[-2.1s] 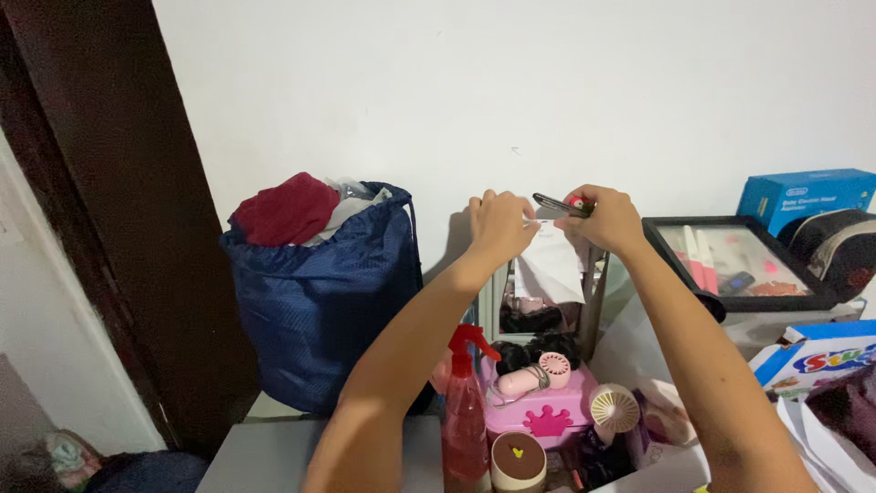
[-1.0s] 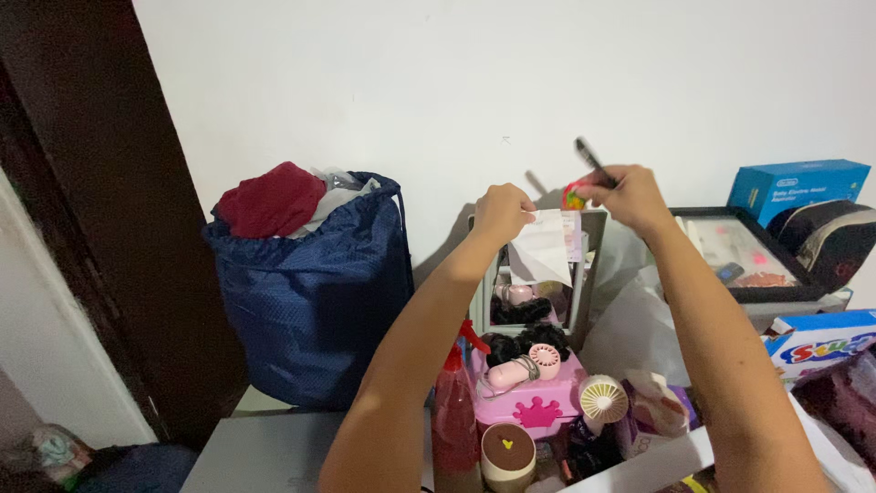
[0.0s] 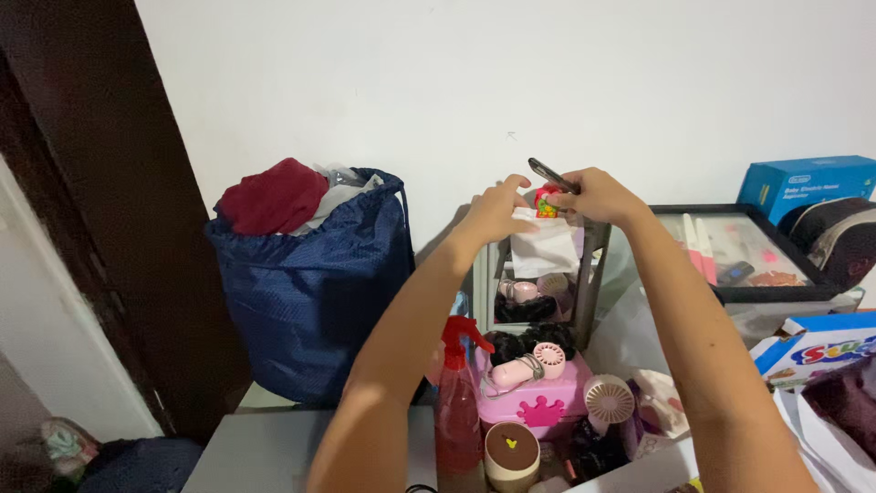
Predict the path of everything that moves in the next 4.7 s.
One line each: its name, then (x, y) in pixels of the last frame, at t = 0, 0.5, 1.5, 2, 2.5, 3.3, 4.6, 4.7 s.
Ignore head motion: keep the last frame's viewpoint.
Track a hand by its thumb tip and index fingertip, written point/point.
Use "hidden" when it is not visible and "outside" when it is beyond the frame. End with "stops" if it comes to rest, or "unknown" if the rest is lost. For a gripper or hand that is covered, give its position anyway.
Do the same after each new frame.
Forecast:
white paper note: (545, 244) (543, 246) (541, 252) (539, 253) (543, 252) (574, 247) stops
red and green frog clip: (546, 203) (542, 207) (559, 200) (553, 210) (555, 203) (588, 191) (591, 196) (588, 200)
black pen: (553, 177) (548, 181) (565, 168) (565, 178) (568, 175) (601, 162) stops
left hand: (535, 232)/(527, 184) (537, 228)/(524, 207) (535, 244)/(526, 218) (533, 246)/(525, 215) (536, 243)/(525, 216) (571, 210)/(562, 211) (568, 218)/(567, 210) (568, 217)/(567, 210)
right hand: (549, 200)/(549, 199) (546, 205)/(550, 196) (562, 195)/(563, 184) (557, 202)/(558, 198) (560, 200)/(561, 189) (593, 189)/(596, 180) (589, 192)/(593, 186) (590, 193)/(595, 187)

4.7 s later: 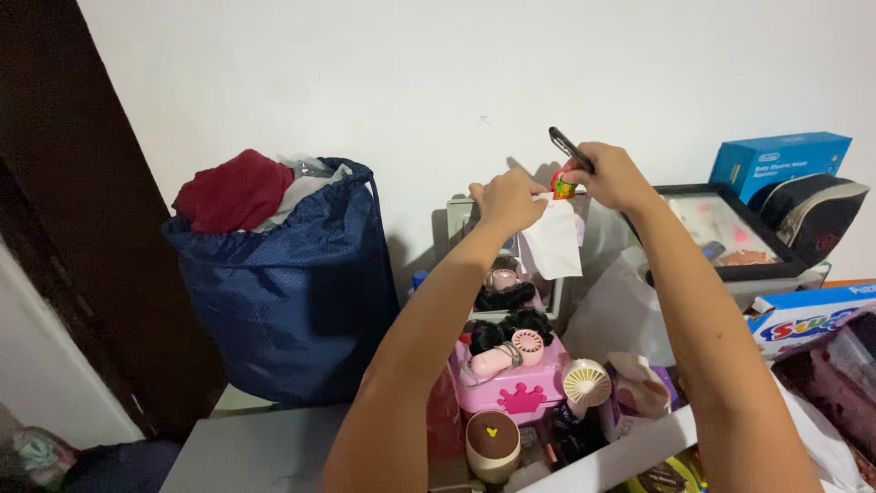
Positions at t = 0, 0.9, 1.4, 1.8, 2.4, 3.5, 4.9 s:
white paper note: (554, 238) (556, 245) (559, 243) (560, 245) (548, 212) (541, 274) (541, 274)
red and green frog clip: (561, 185) (567, 188) (567, 187) (567, 187) (553, 221) stops
black pen: (572, 149) (581, 150) (581, 162) (582, 153) (608, 240) outside hidden
long white LED light bar: (553, 485) (553, 485) (553, 485) (553, 485) (553, 485) outside outside
small white tissue: (638, 379) (638, 379) (638, 379) (638, 379) (638, 379) (638, 379) (656, 399)
left hand: (545, 203)/(543, 195) (549, 205)/(548, 200) (554, 214)/(547, 198) (562, 222)/(550, 191) (555, 233)/(536, 169) outside outside/(538, 489)
right hand: (566, 176)/(571, 170) (573, 182)/(580, 175) (571, 189)/(569, 176) (571, 180)/(566, 160) (597, 269)/(611, 251) outside (663, 396)/(670, 385)

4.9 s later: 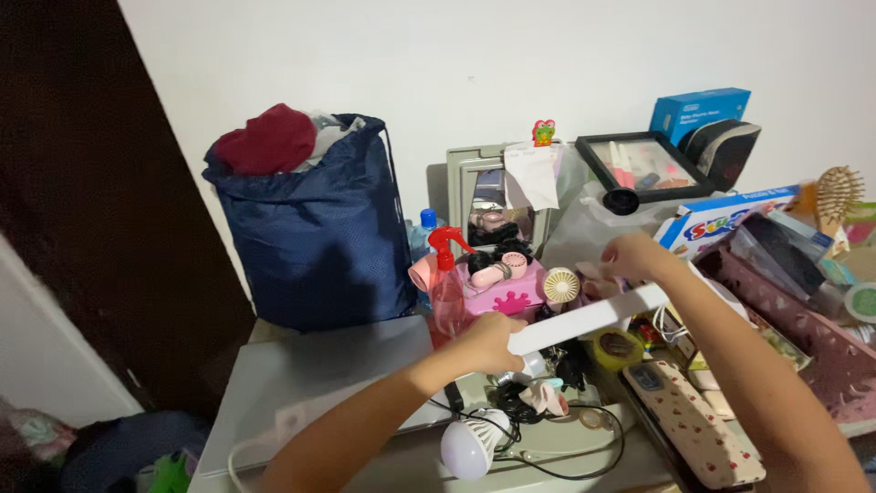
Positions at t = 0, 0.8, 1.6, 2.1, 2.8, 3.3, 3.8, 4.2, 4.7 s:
long white LED light bar: (482, 353) (467, 292) (452, 269) (444, 257) (439, 252) (460, 245) (448, 253) stops
small white tissue: (598, 274) (667, 178) (705, 161) (579, 169) (528, 179) (637, 144) (595, 162) (629, 156) (632, 165)
left hand: (519, 363)/(527, 326) (514, 295)/(534, 265) (479, 270)/(500, 226) (493, 261)/(484, 224) (481, 259)/(468, 210) (485, 256)/(481, 211) (470, 260)/(479, 216) (478, 260)/(484, 219) (478, 263)/(483, 222)
right hand: (603, 271)/(606, 266) (675, 176)/(674, 185) (696, 171)/(717, 159) (585, 193)/(589, 172) (536, 205)/(532, 180) (630, 171)/(641, 147) (597, 182)/(600, 162) (624, 178)/(626, 157) (644, 183)/(635, 164)

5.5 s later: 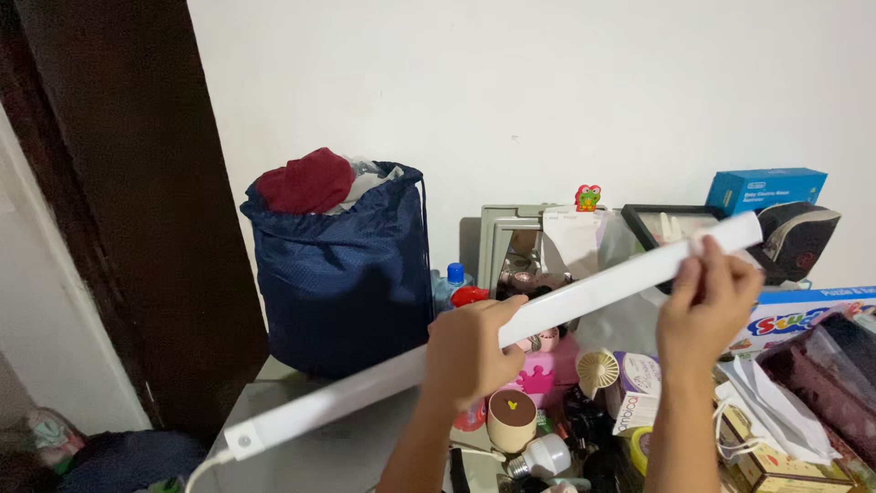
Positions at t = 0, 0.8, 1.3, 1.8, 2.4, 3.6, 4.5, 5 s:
long white LED light bar: (493, 334) (490, 329) (488, 330) (493, 330) (488, 328) (473, 334) stops
small white tissue: (699, 242) (603, 251) (606, 250) (638, 244) (628, 247) (587, 269) (611, 257) (560, 273)
left hand: (519, 345)/(524, 298) (514, 334)/(529, 286) (516, 335)/(525, 285) (526, 342)/(530, 291) (526, 339)/(521, 287) (515, 339)/(509, 285) stops
right hand: (688, 261)/(698, 240) (605, 273)/(608, 249) (606, 270)/(605, 250) (645, 262)/(641, 237) (641, 270)/(637, 244) (594, 296)/(594, 268) (615, 279)/(621, 254) (568, 300)/(564, 271)

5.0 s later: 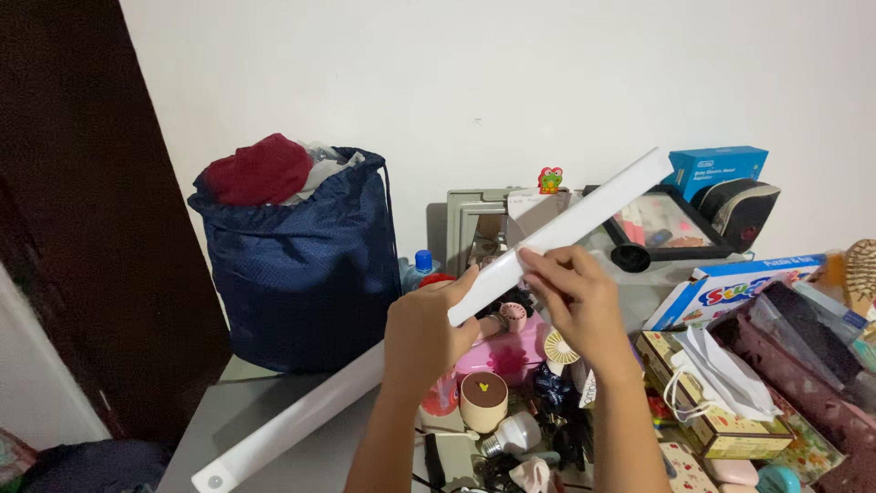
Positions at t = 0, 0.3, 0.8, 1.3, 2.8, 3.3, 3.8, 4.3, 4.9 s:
long white LED light bar: (441, 316) (453, 320) (449, 323) (453, 323) (537, 300) (515, 290) (491, 281) (503, 288) (506, 289)
small white tissue: (524, 255) (586, 229) (545, 250) (561, 245) (622, 246) (514, 259) hidden hidden hidden
left hand: (475, 317)/(475, 263) (497, 327)/(491, 272) (497, 327)/(498, 275) (493, 328)/(501, 277) (470, 338)/(480, 312) (480, 325)/(484, 281) (461, 307)/(464, 271) (473, 326)/(470, 281) (469, 323)/(476, 286)
right hand: (533, 281)/(528, 252) (594, 256)/(586, 225) (568, 282)/(546, 246) (573, 267)/(567, 244) (625, 263)/(620, 255) (522, 308)/(519, 250) (665, 270)/(656, 255) (562, 335)/(570, 307) (562, 345)/(564, 325)

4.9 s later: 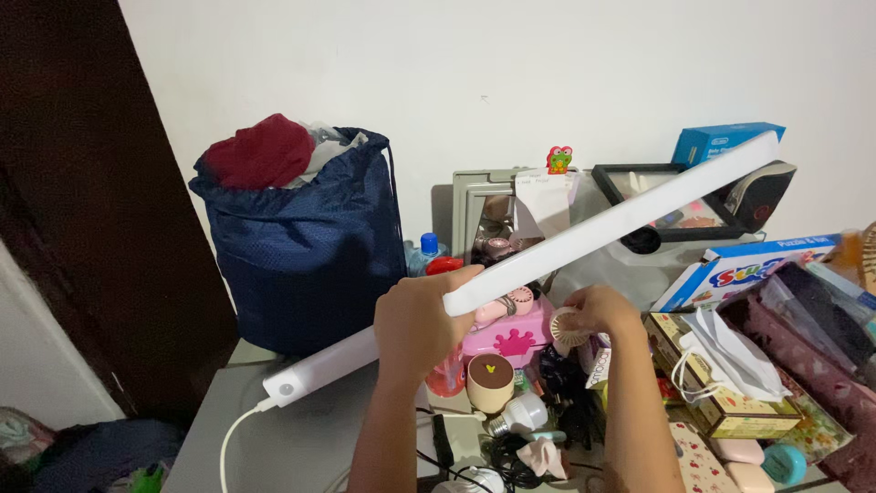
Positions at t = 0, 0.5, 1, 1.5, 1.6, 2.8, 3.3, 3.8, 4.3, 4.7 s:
long white LED light bar: (511, 273) (509, 273) (507, 274) (504, 274) (504, 275) (515, 269) (521, 277) (516, 268) (542, 282) (562, 281)
small white tissue: hidden hidden hidden (609, 277) (632, 248) hidden (605, 222) hidden hidden hidden
left hand: (473, 307)/(480, 269) (477, 304)/(479, 266) (475, 299)/(479, 266) (470, 303)/(478, 266) (469, 304)/(477, 266) (505, 304)/(491, 273) (497, 299)/(503, 275) (508, 309)/(493, 279) (510, 327)/(509, 275) (523, 349)/(525, 310)
right hand: (566, 328)/(568, 308) (566, 329)/(572, 305) (582, 333)/(582, 295) (612, 289)/(597, 270) (638, 257)/(627, 231) (536, 294)/(526, 222) (625, 242)/(606, 205) (538, 268)/(515, 241) (606, 242)/(605, 237) (624, 240)/(623, 234)

